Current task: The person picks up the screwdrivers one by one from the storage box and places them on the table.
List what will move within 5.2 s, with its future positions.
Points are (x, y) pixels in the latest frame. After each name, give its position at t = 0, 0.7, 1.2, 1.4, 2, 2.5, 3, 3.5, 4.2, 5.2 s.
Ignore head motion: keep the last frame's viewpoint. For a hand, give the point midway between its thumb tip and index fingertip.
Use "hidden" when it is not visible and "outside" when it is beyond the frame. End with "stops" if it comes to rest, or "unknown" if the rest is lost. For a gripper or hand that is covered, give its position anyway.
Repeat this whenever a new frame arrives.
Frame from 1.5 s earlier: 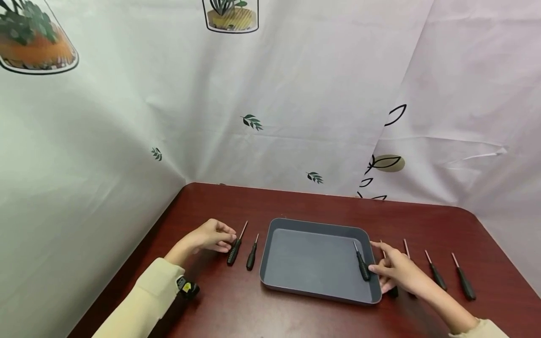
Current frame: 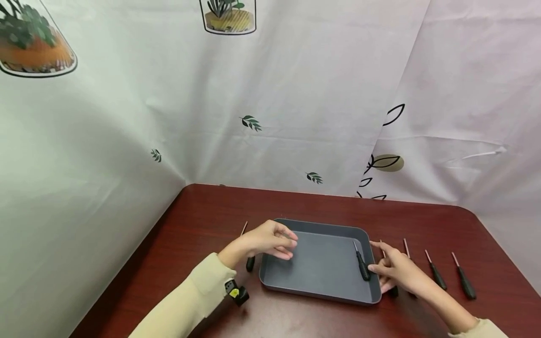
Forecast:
left hand: (293, 247) (318, 255) (331, 262) (335, 264) (345, 263) (356, 264) (362, 266) stops

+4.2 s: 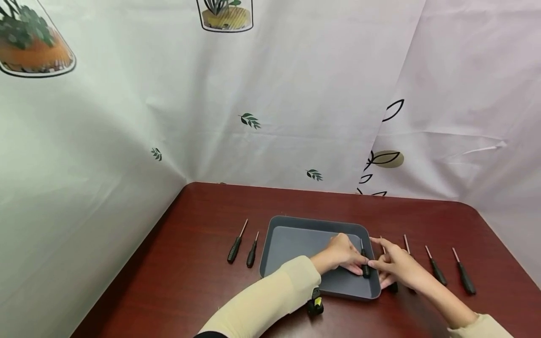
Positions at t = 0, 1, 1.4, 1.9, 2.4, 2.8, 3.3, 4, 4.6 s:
small black-handled screwdriver: (363, 259) (360, 259) (356, 257) (348, 255) (332, 249) (316, 241) (286, 228) (246, 221) (226, 222)
left hand: (365, 268) (361, 267) (358, 266) (349, 264) (331, 256) (314, 248) (282, 230) (240, 224) (219, 224)

